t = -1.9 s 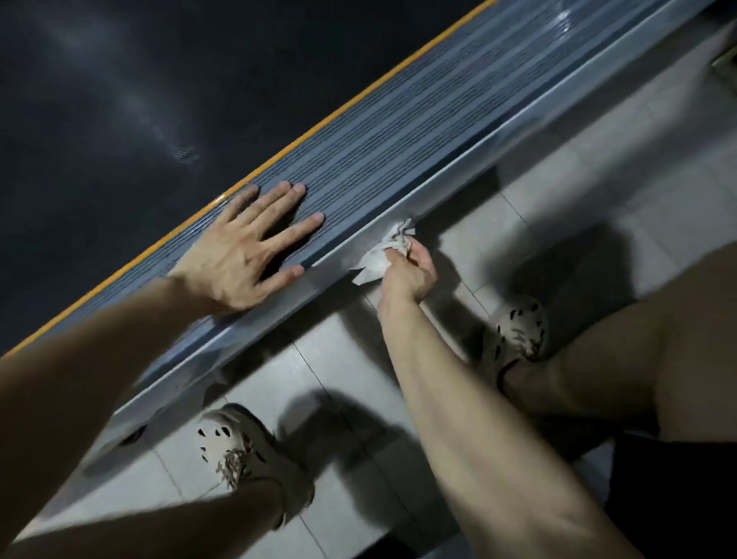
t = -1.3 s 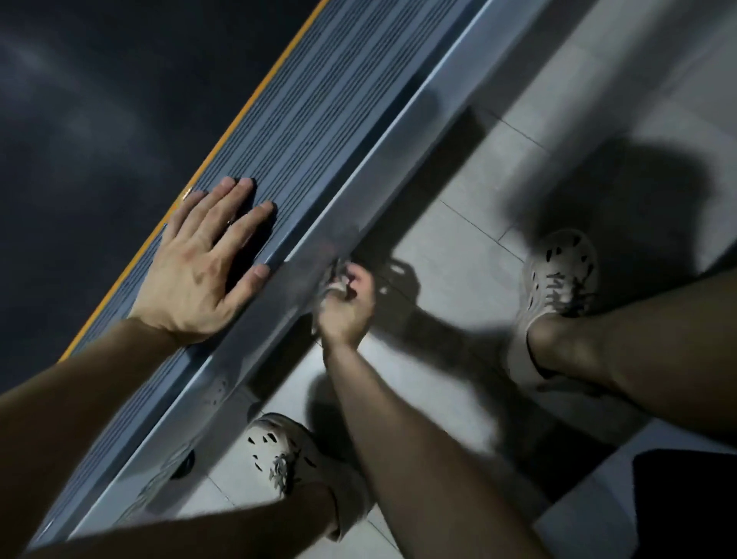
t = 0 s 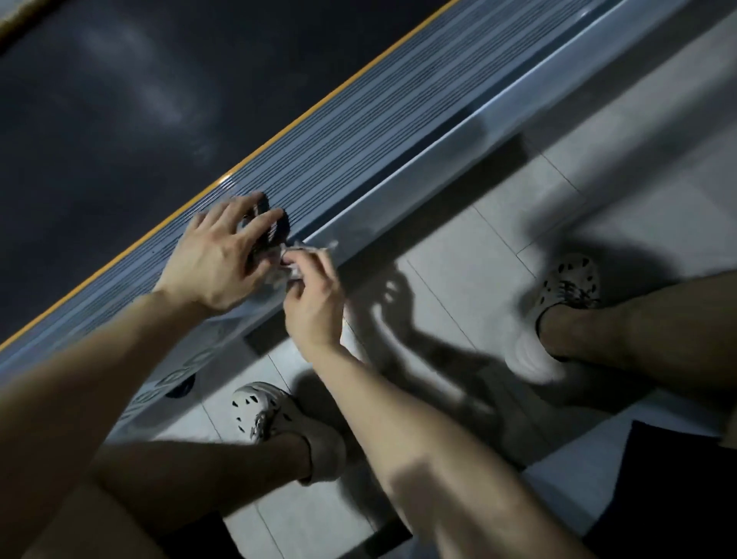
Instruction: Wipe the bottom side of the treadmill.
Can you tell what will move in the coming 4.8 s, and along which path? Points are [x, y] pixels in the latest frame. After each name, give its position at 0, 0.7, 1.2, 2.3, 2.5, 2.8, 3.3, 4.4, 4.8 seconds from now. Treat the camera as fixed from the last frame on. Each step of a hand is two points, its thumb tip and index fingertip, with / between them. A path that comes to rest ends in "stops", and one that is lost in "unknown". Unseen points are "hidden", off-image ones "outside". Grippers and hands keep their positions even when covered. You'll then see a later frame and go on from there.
crumpled white wipe: [297, 258] [390, 210] [370, 249] [215, 337] [168, 361] [111, 435] [49, 478] [127, 423] [133, 416]
left hand: [278, 250]/[280, 205] [208, 284]/[255, 230] [215, 287]/[252, 235] [226, 365]/[232, 354] [181, 378]/[187, 370] [120, 436]/[122, 438] [60, 472]/[54, 482] [135, 427]/[126, 426] [141, 422]/[127, 422]
right hand: [308, 282]/[291, 252] [390, 232]/[384, 207] [371, 264]/[371, 240] [241, 347]/[237, 335] [204, 385]/[206, 376] [138, 428]/[143, 417] [37, 438]/outside [34, 438]/outside [40, 433]/outside

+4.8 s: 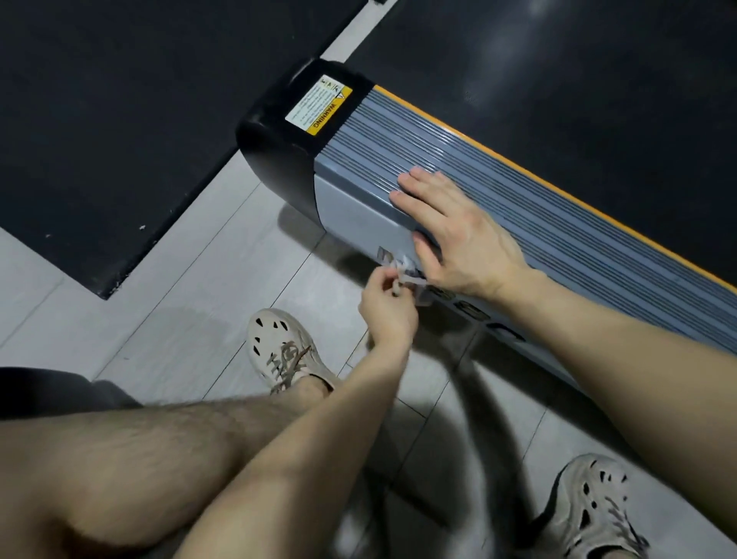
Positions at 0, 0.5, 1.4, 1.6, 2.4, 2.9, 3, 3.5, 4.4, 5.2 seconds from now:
crumpled white wipe: [405, 278] [451, 289] [551, 353] [495, 338] [618, 406] [592, 371] [593, 368] [594, 379] [587, 402] [709, 440]
left hand: [398, 286]/[399, 276] [439, 294]/[442, 287] [537, 350]/[537, 347] [495, 348]/[490, 334] [502, 329]/[525, 284] [461, 269]/[550, 254] [463, 271]/[547, 256] [506, 302]/[541, 259] [528, 300]/[569, 265] [527, 307]/[569, 268]
right hand: [420, 232]/[402, 187] [542, 337]/[530, 306] [618, 340]/[623, 311] [627, 358]/[630, 332] [596, 408]/[632, 423] [575, 375]/[602, 373] [580, 379]/[609, 377] [577, 386]/[616, 389] [570, 405]/[573, 401] [673, 448]/[715, 434]

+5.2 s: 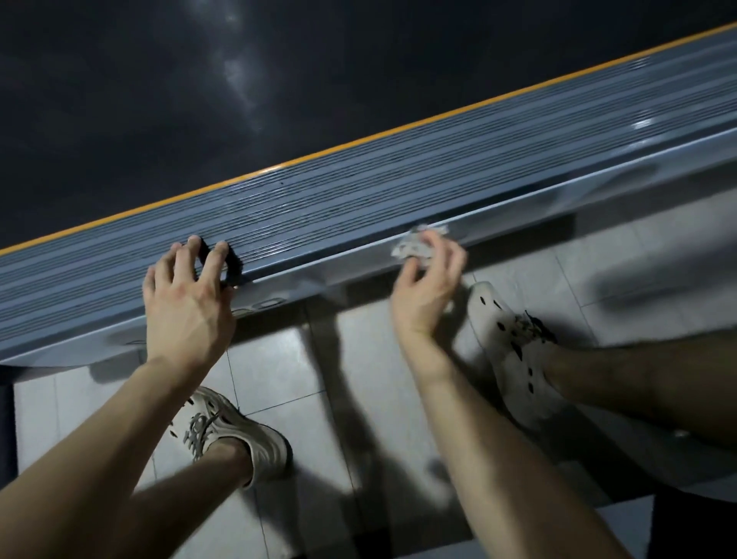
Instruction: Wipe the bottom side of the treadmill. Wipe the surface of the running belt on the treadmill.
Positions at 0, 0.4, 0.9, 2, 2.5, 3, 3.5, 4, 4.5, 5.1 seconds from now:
crumpled white wipe: [415, 244] [382, 251] [413, 265] [501, 204] [502, 191] [661, 128] [716, 122] outside outside [619, 79]
left hand: [228, 290]/[218, 242] [310, 268]/[311, 202] [436, 209]/[484, 160] [433, 210]/[486, 157] [431, 211]/[478, 160] [427, 209]/[477, 161] [468, 197]/[472, 173] [632, 83]/[592, 93] [608, 49]/[582, 52] [504, 20]/[486, 33]
right hand: [407, 269]/[411, 238] [379, 274]/[383, 244] [426, 269]/[431, 251] [504, 219]/[515, 190] [506, 214]/[510, 177] [685, 136]/[663, 111] outside/[697, 105] outside outside [655, 78]/[640, 68]

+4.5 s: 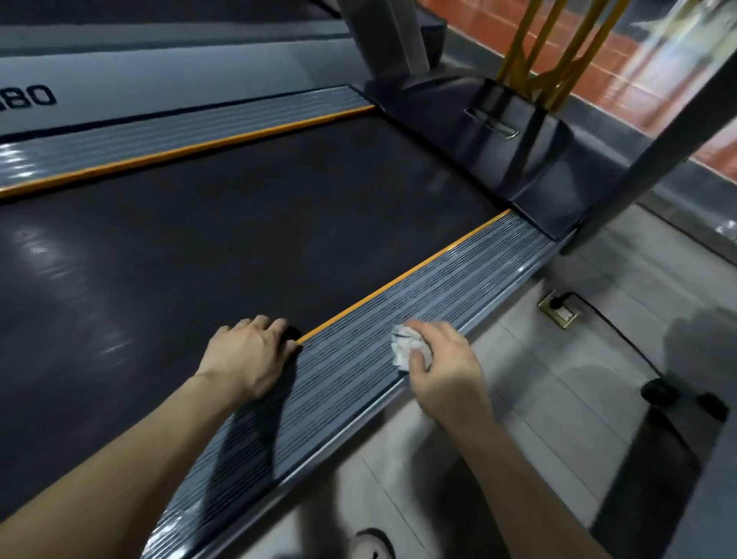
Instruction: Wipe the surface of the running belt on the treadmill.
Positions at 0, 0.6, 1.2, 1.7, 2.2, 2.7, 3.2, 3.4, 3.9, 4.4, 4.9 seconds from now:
crumpled white wipe: [407, 347] [277, 406] outside outside hidden hidden hidden hidden outside outside outside
left hand: [294, 335]/[285, 326] [106, 419]/[104, 418] outside unknown
right hand: [419, 351]/[407, 323] [299, 410]/[296, 385] outside outside unknown

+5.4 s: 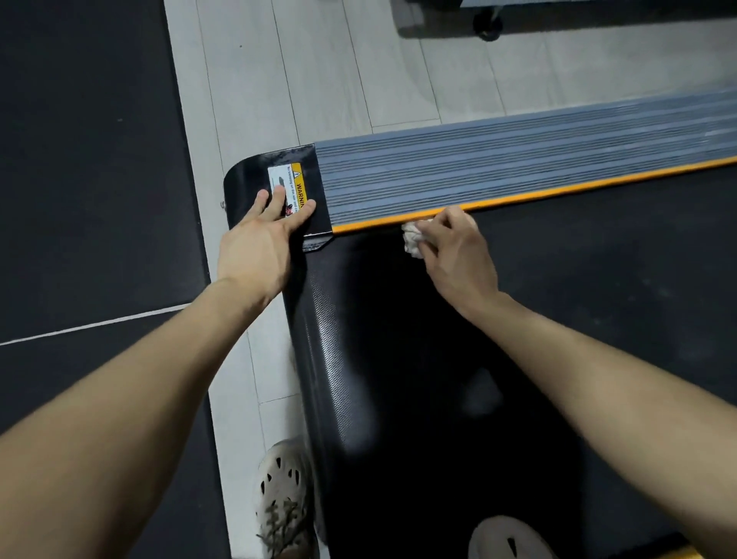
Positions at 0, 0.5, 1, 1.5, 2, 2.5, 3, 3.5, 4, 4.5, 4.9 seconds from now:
crumpled white wipe: [413, 239] [449, 232] [410, 246] [322, 418] [317, 299] [356, 254] [343, 282] [316, 285] [381, 246] [456, 229] [472, 268]
left hand: [272, 243]/[309, 193] [318, 302]/[298, 242] [330, 351]/[292, 298] [342, 451]/[298, 357] [345, 454]/[303, 358] [343, 455]/[308, 360] [346, 460]/[306, 340] [346, 457]/[306, 337] [348, 462]/[305, 339] [356, 472]/[335, 323] [355, 416]/[356, 321]
right hand: [421, 238]/[418, 231] [455, 241]/[445, 229] [422, 258]/[414, 237] [332, 411]/[329, 410] [330, 306]/[308, 298] [363, 261]/[353, 251] [375, 286]/[364, 279] [333, 294]/[319, 276] [396, 253]/[390, 239] [464, 229]/[463, 220] [474, 280]/[468, 269]

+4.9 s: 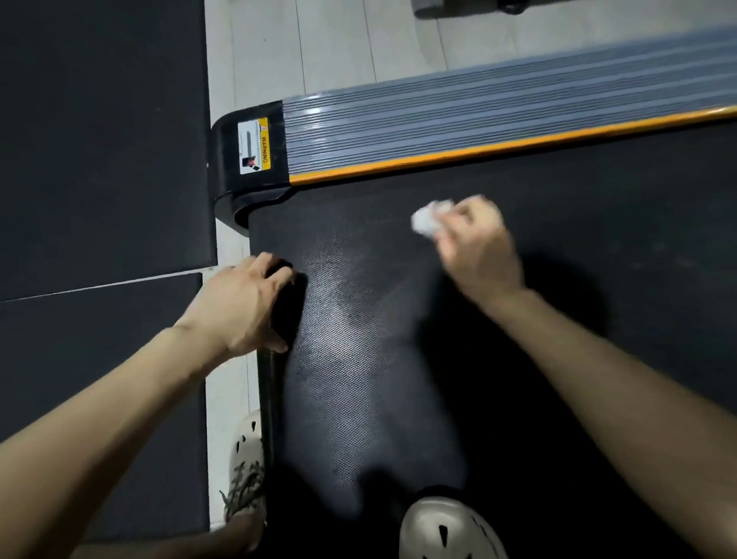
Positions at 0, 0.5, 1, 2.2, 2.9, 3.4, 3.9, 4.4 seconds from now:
crumpled white wipe: [430, 219] [417, 246] [331, 267] [367, 300] [563, 227] [356, 349] [334, 419] [474, 329]
left hand: [292, 362]/[306, 269] [320, 337]/[352, 216] [320, 334]/[352, 214] [320, 338]/[350, 215] [316, 336]/[344, 218] [314, 450]/[315, 317] [307, 449]/[316, 317] [301, 437]/[276, 403]
right hand: [433, 233]/[424, 219] [428, 265]/[402, 261] [352, 275]/[341, 274] [383, 313]/[365, 308] [566, 243]/[565, 233] [366, 373]/[358, 347] [346, 436]/[332, 418] [481, 348]/[476, 327]

